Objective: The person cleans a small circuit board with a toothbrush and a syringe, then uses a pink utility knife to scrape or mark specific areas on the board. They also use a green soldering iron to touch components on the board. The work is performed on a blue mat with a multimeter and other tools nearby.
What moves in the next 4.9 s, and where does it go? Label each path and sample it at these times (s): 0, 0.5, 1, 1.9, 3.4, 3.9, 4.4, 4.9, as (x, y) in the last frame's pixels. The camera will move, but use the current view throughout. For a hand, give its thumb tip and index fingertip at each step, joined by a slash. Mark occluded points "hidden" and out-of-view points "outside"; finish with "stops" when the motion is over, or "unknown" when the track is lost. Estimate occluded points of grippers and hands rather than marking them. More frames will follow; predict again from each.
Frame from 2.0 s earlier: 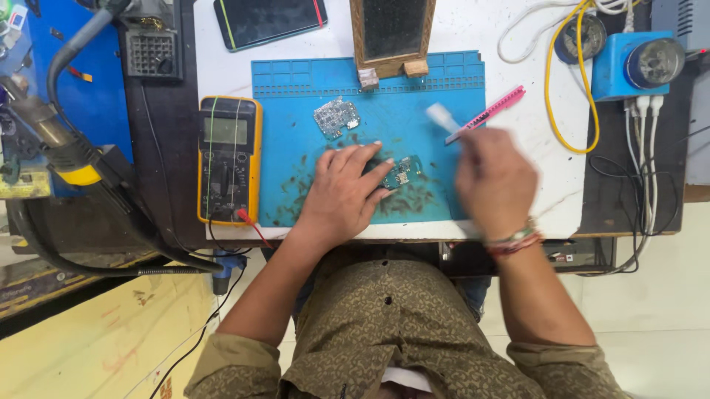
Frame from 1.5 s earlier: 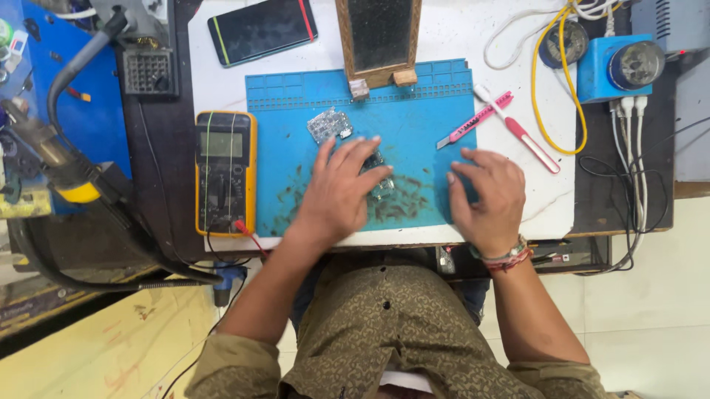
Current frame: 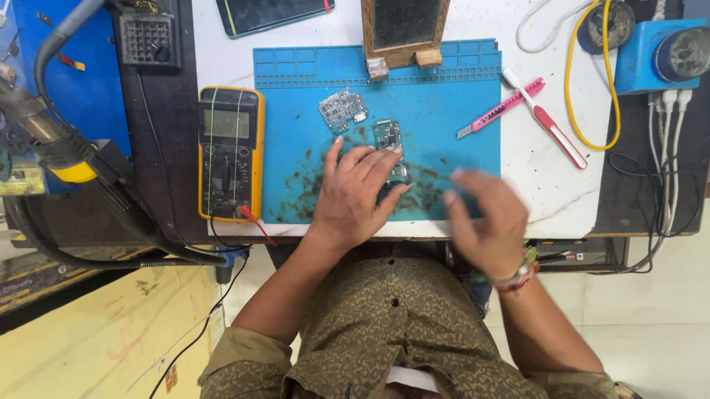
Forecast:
pink utility knife: (501, 107) (473, 125) (468, 140) (458, 167) (461, 167) (469, 164) (464, 166) (459, 172)
right hand: (454, 193)/(461, 177) (488, 133)/(469, 113) (485, 135)/(470, 119) (420, 177)/(414, 167) (420, 178)/(417, 169) (426, 179)/(422, 167) (421, 176)/(418, 165) (421, 181)/(417, 171)

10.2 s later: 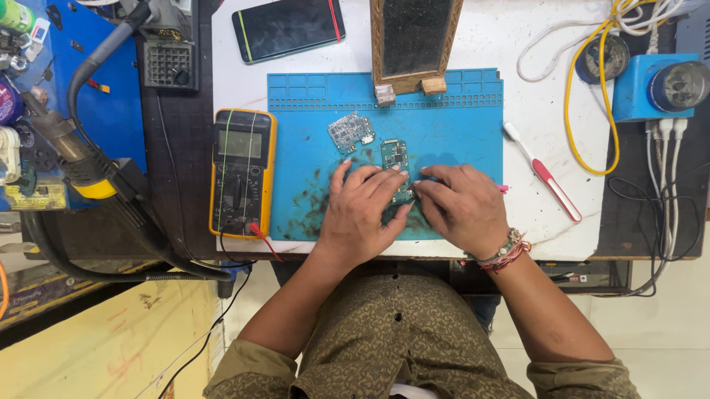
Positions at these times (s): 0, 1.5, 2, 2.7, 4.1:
pink utility knife: (461, 187) (459, 189) (467, 191) (462, 202) (451, 204)
left hand: (406, 209)/(404, 174) (395, 206)/(396, 199) (387, 207)/(384, 191) (393, 215)/(405, 169) (409, 207)/(400, 170)
right hand: (422, 197)/(420, 186) (436, 198)/(428, 188) (483, 186)/(477, 170) (438, 176)/(441, 169) (417, 190)/(422, 183)

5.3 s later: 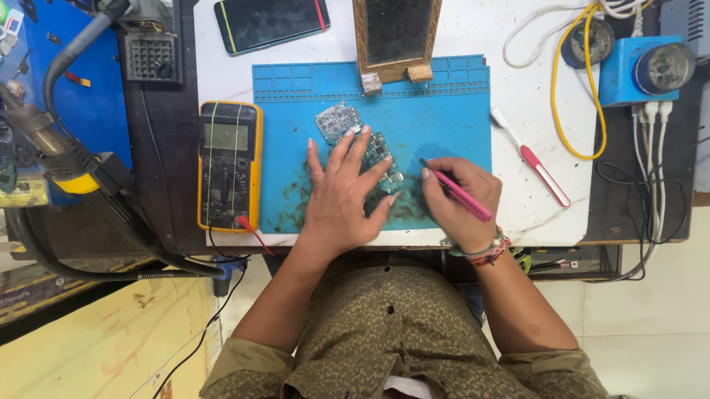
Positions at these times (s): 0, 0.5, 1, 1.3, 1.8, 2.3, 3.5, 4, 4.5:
small silver-grey circuit board: (338, 122) (338, 122) (338, 122) (338, 122) (338, 122) (338, 122) (339, 122) (319, 116) (319, 116)
left hand: (391, 200)/(387, 163) (401, 195)/(388, 159) (400, 194)/(387, 159) (400, 194)/(387, 158) (400, 194)/(387, 158) (399, 194)/(387, 159) (401, 197)/(362, 133) stops
right hand: (430, 171)/(434, 163) (418, 178)/(421, 172) stops

